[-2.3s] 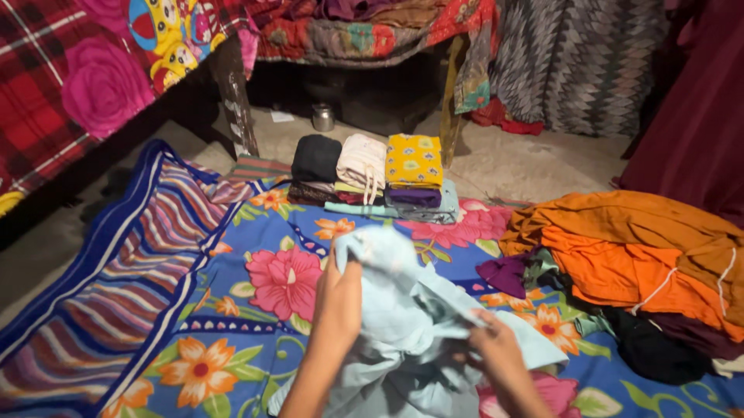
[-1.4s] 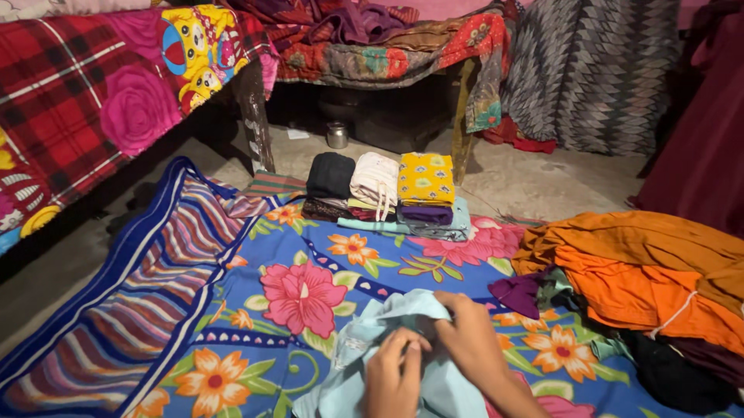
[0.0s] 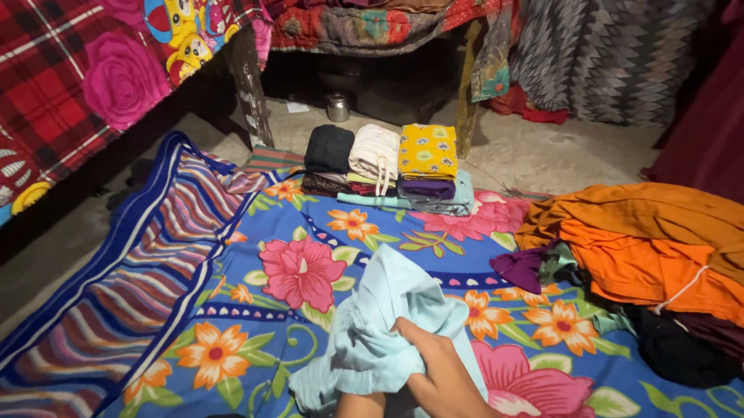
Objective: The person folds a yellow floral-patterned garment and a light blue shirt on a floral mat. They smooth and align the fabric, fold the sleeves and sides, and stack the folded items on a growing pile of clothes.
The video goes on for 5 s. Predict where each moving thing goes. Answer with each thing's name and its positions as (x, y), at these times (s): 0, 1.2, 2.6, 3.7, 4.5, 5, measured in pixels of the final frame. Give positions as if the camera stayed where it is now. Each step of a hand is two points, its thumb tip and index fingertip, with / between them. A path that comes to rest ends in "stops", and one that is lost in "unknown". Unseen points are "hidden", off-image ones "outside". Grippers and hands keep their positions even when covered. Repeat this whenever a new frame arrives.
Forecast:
light blue shirt: (386, 334) (394, 335) (423, 339) (440, 351) (451, 368) (385, 361)
left hand: (395, 289)/(402, 280) (441, 284)/(447, 274) (327, 240)/(322, 250) (419, 298)/(411, 282) (444, 322)/(448, 287) (416, 305)/(411, 290)
right hand: (414, 367)/(402, 320) (412, 374)/(396, 352) (520, 317)/(517, 314) (511, 289)/(498, 291) (457, 309)/(450, 295) (430, 388)/(410, 365)

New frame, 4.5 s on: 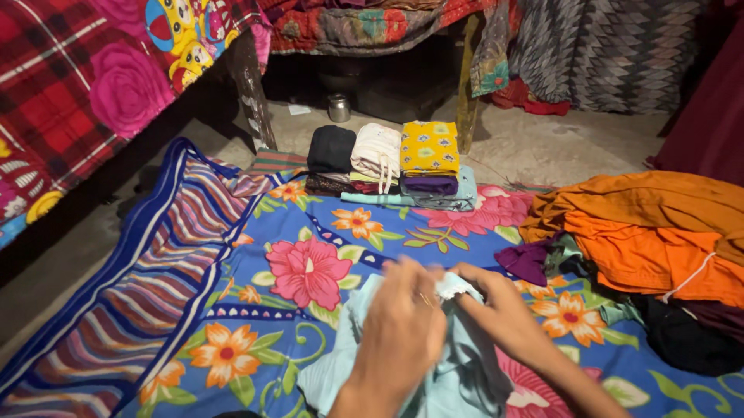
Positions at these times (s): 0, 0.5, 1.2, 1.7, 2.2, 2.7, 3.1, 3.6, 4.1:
light blue shirt: (448, 354) (385, 350) (392, 345) (370, 253) (382, 325) (389, 315) (387, 310) (396, 318) (451, 327)
left hand: (439, 309)/(441, 275) (415, 296)/(411, 282) (413, 299)/(407, 284) (382, 256)/(378, 247) (430, 305)/(425, 288) (416, 322)/(410, 306) (403, 313)/(396, 299) (396, 316)/(390, 301) (436, 313)/(439, 286)
right hand: (455, 298)/(447, 286) (427, 374)/(408, 352) (432, 364)/(442, 313) (437, 338)/(430, 292) (423, 370)/(412, 317) (424, 359)/(415, 334) (436, 346)/(429, 319) (435, 323)/(447, 282) (495, 262)/(497, 258)

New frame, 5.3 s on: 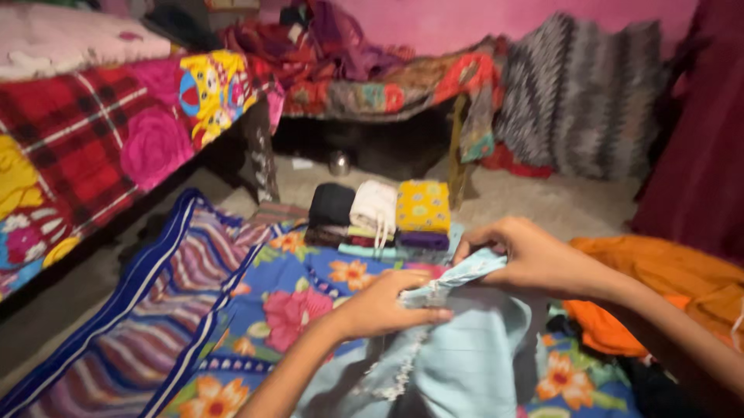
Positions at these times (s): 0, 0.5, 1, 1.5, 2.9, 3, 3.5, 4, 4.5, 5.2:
light blue shirt: (453, 354) (454, 196) (623, 209) (557, 220) (452, 213) (450, 196) (448, 189) (449, 205) (449, 168) (471, 172)
left hand: (445, 323)/(434, 309) (383, 58)/(402, 110) (408, 225)/(404, 214) (446, 217)/(426, 221) (318, 176)/(332, 125) (320, 149)/(326, 98) (314, 74)/(300, 101) (308, 125)/(312, 115) outside (298, 117)/(352, 88)
right hand: (471, 283)/(462, 272) (591, 105)/(569, 101) (597, 151)/(586, 153) (648, 136)/(616, 131) (600, 151)/(595, 123) (627, 134)/(609, 107) (612, 136)/(592, 112) (644, 159)/(600, 138) (637, 89)/(620, 64) (668, 117)/(652, 92)

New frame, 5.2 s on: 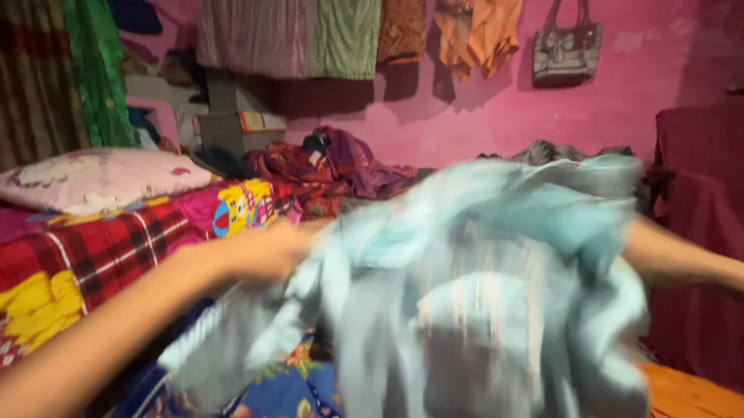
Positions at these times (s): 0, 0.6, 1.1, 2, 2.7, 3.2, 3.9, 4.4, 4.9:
light blue shirt: (459, 302) (424, 339) (441, 270) (390, 379) (405, 370) (408, 343) (427, 361) (420, 382) (436, 335)
left hand: (302, 266)/(348, 241) (263, 243)/(273, 248) (332, 307)/(331, 296) (288, 362)/(341, 362) (300, 277)/(312, 274) (302, 219)/(305, 215) (304, 230)/(298, 227) (290, 244)/(280, 247) (323, 215)/(319, 211)
right hand: (634, 244)/(615, 222) (643, 260)/(632, 244) (556, 216)/(522, 225) (484, 297)/(470, 299) (513, 288)/(524, 297) (512, 239)/(504, 276) (550, 291)/(565, 278) (603, 334)/(585, 324) (567, 244)/(564, 242)

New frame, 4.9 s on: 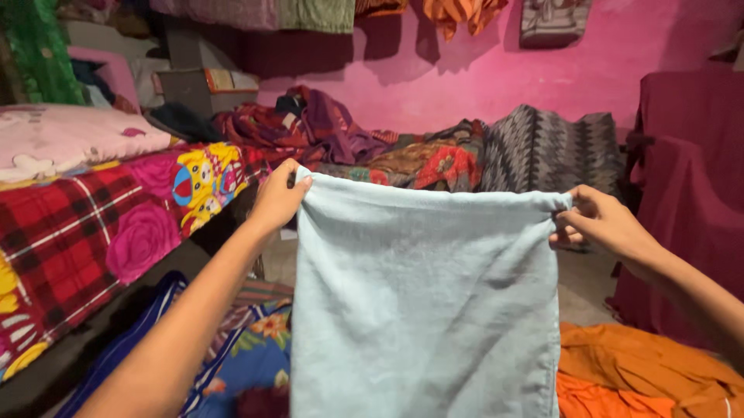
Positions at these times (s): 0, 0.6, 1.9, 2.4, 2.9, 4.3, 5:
light blue shirt: (425, 304) (414, 397) outside outside outside outside outside
left hand: (309, 179)/(305, 175) (283, 348)/(283, 357) outside outside outside outside (321, 403)/outside
right hand: (563, 213)/(560, 212) (558, 385)/(545, 376) outside outside outside/(609, 417) outside outside/(356, 402)

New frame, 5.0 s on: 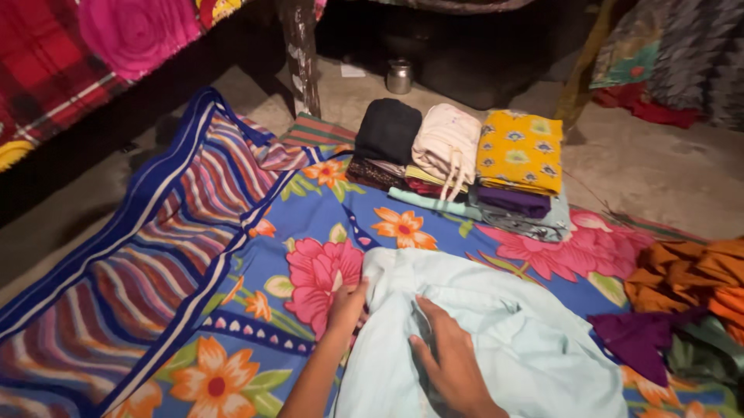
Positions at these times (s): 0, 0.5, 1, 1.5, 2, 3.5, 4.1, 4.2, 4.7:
light blue shirt: (471, 346) (472, 329) (459, 338) (442, 339) (444, 341) (431, 342) (465, 370) (459, 370) (470, 384)
left hand: (370, 281)/(367, 296) (310, 212)/(312, 208) (197, 276)/(192, 266) (214, 285)/(214, 270) (159, 300)/(181, 285) (196, 306)/(184, 272) (470, 336)/(482, 292) (524, 363)/(534, 328) (453, 379)/(455, 347)
right hand: (416, 341)/(423, 301) (413, 336)/(414, 304) (404, 340)/(407, 305) (364, 364)/(360, 335) (334, 393)/(345, 313) (334, 390)/(345, 316) (502, 320)/(458, 319) (535, 331)/(496, 338) (519, 358)/(543, 349)

